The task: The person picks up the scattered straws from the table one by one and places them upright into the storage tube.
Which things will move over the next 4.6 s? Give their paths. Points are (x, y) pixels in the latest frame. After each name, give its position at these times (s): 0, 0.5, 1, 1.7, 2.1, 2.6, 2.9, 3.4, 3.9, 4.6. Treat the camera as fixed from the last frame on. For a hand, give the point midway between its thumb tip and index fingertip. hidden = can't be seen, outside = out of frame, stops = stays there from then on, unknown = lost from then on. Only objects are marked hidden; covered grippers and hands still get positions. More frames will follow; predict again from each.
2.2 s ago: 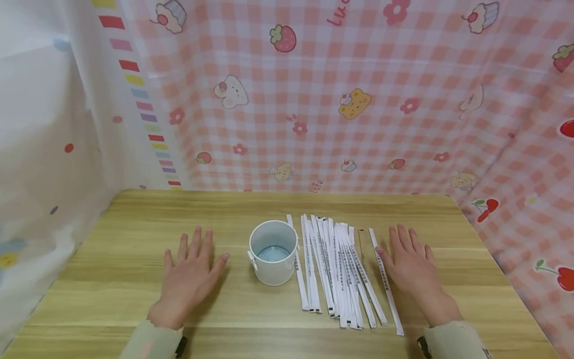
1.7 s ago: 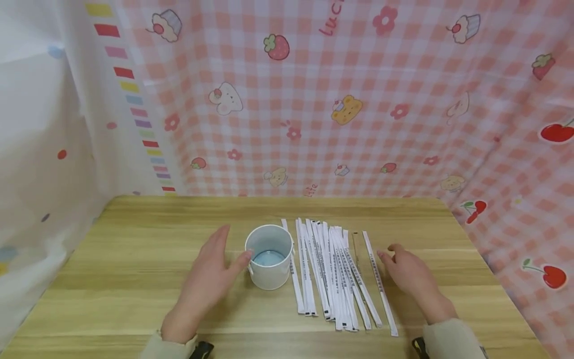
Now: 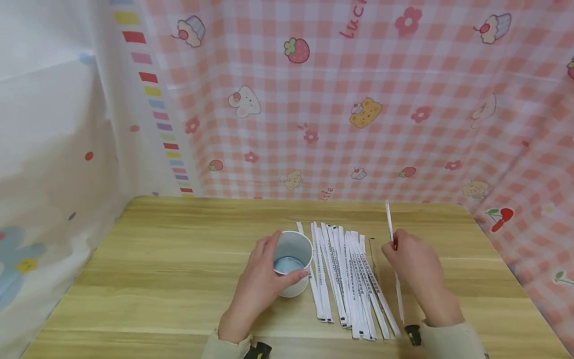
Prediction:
white paper-wrapped straw: (395, 260) (360, 231) (346, 218) (291, 240) (279, 253) (277, 259) (275, 261) (276, 268) stops
right hand: (384, 244) (356, 220) (341, 218) (291, 240) (281, 254) (279, 261) (283, 257) (333, 231) (367, 234) (370, 254)

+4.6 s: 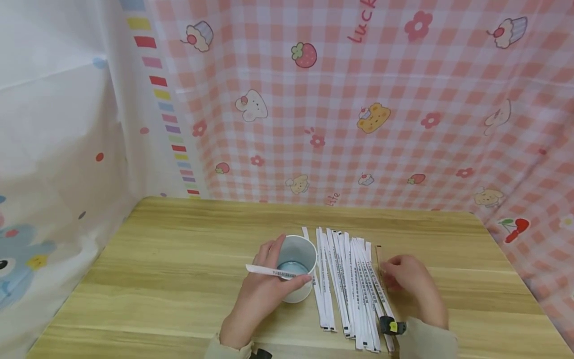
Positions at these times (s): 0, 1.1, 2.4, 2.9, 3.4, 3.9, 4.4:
brown paper-wrapped straw: (384, 286) (393, 272) (376, 228) (333, 235) (299, 253) (292, 258) (287, 263)
right hand: (377, 262) (387, 251) (374, 229) (331, 240) (300, 248) (294, 258) (293, 263)

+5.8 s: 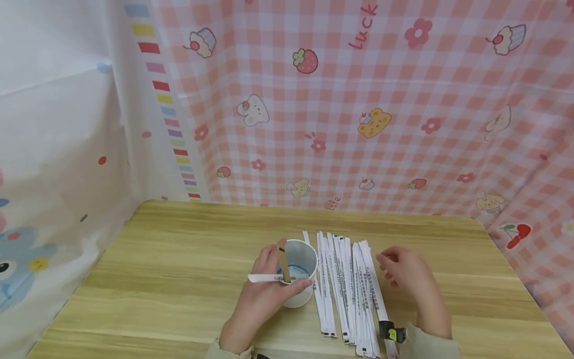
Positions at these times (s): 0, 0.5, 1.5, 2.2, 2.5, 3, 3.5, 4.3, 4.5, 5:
white paper-wrapped straw: (377, 292) (376, 291) (375, 288) (377, 275) (377, 266) (378, 263) (375, 261) (380, 246) (385, 233) (372, 232)
right hand: (372, 252) (368, 269) (368, 272) (372, 259) (371, 253) (370, 249) (368, 247) (375, 234) (381, 230) (366, 235)

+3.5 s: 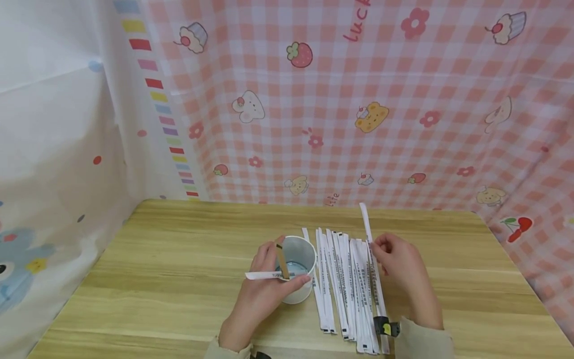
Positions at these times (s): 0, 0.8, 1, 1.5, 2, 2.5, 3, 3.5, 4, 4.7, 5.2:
white paper-wrapped straw: (373, 257) (377, 243) (381, 230) (367, 229) (323, 237) (297, 254) (274, 264) stops
right hand: (367, 243) (373, 231) (379, 226) (363, 231) (323, 239) (298, 261) (305, 259) (339, 243) (362, 244) (366, 256) (363, 258)

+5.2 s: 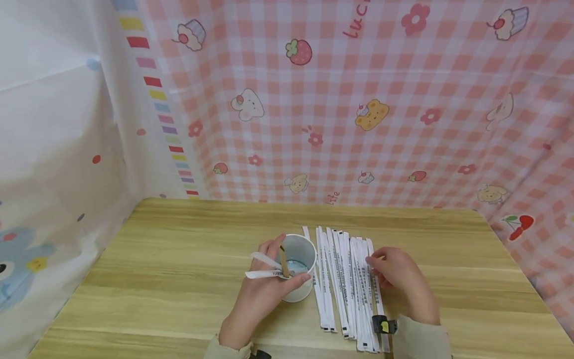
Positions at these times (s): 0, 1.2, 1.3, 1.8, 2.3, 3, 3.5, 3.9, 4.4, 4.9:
white paper-wrapped straw: (378, 291) (377, 291) (377, 291) (375, 291) (377, 288) (378, 272) (375, 243) (364, 229) (347, 227) (335, 232)
right hand: (363, 256) (361, 256) (361, 256) (367, 263) (367, 269) (375, 240) (375, 219) (361, 216) (345, 221) (332, 225)

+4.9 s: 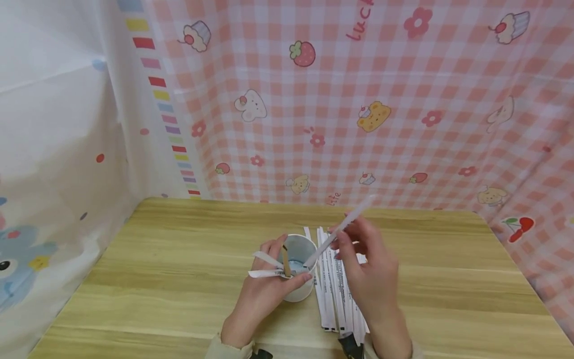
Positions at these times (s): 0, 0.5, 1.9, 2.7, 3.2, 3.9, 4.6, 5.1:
white paper-wrapped straw: (337, 231) (307, 244) (297, 252) (294, 249) stops
right hand: (335, 225) (306, 246) (302, 259) (301, 258) (304, 256) (316, 249) (315, 249) (324, 245)

